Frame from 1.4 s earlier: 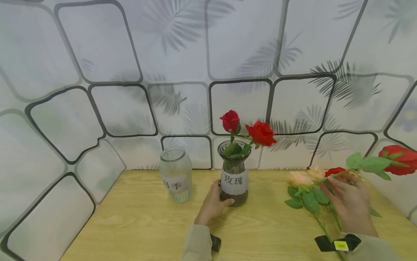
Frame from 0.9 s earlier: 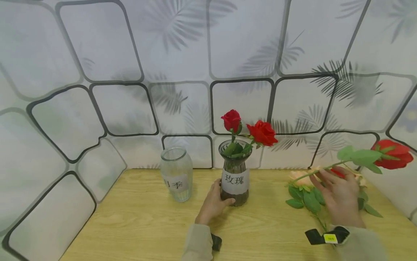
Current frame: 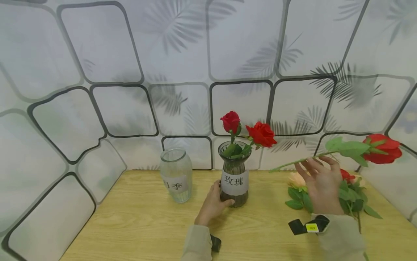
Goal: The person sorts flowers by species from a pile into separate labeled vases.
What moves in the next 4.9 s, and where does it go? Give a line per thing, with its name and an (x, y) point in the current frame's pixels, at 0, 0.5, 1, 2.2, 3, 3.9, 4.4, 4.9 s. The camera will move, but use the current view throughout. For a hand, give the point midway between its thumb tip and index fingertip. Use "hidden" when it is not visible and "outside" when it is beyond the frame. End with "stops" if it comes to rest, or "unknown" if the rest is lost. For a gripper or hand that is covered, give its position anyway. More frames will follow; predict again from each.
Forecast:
red rose: (382, 149) (378, 142) (374, 138) (329, 98) (265, 92) (290, 116) (273, 116) (273, 115)
right hand: (314, 156) (303, 150) (296, 144) (260, 139) (242, 147) (256, 141) (250, 137) (254, 149)

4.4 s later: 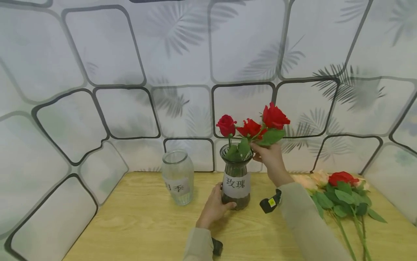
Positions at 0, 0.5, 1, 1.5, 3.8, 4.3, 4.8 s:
right hand: (252, 139) (256, 151) (281, 162) (299, 172) unknown

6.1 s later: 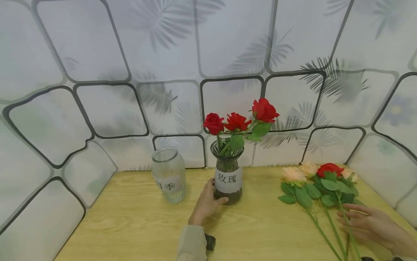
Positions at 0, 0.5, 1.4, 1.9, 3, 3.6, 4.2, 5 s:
red rose: (330, 170) (333, 166) (343, 157) (328, 155) (339, 145) (350, 145) (365, 148) (371, 150)
right hand: (343, 213) (345, 203) (343, 195) (321, 194) (318, 186) (313, 180) (315, 174) (310, 163)

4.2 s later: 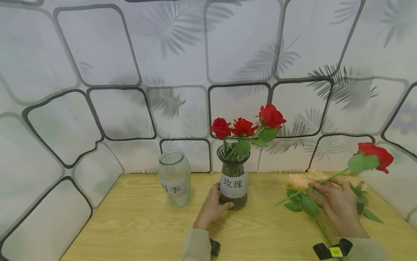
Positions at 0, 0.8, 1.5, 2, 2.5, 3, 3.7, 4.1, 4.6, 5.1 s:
red rose: (375, 156) (381, 158) (376, 154) (373, 151) (370, 143) (367, 128) (354, 119) (330, 104) (284, 114) (261, 131)
right hand: (322, 180) (317, 169) (310, 161) (304, 157) (299, 150) (293, 145) (278, 144) (261, 145) (244, 156) (248, 149)

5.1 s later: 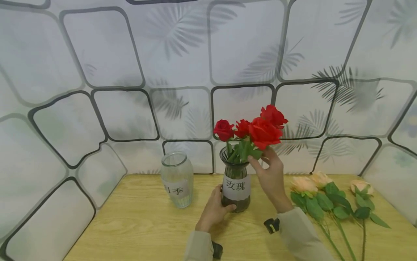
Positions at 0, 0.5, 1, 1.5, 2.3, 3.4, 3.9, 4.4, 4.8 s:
left hand: (229, 194) (224, 193) (206, 193) (179, 192) (166, 197) (176, 194) stops
right hand: (251, 150) (258, 161) (284, 171) (305, 178) (327, 192) unknown

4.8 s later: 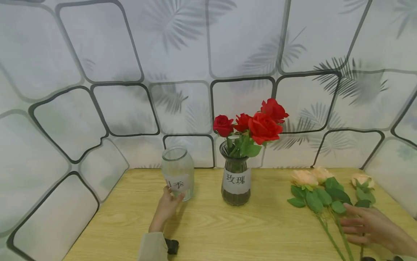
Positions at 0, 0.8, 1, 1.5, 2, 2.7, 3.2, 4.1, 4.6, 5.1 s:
peach rose: (321, 174) (321, 172) (322, 171) (327, 162) (339, 154) (342, 149) (346, 146) (360, 153) (358, 153) (364, 154)
right hand: (345, 208) (340, 210) (338, 208) (341, 200) (339, 196) (332, 191) (329, 188) (316, 187) (307, 185) (303, 182)

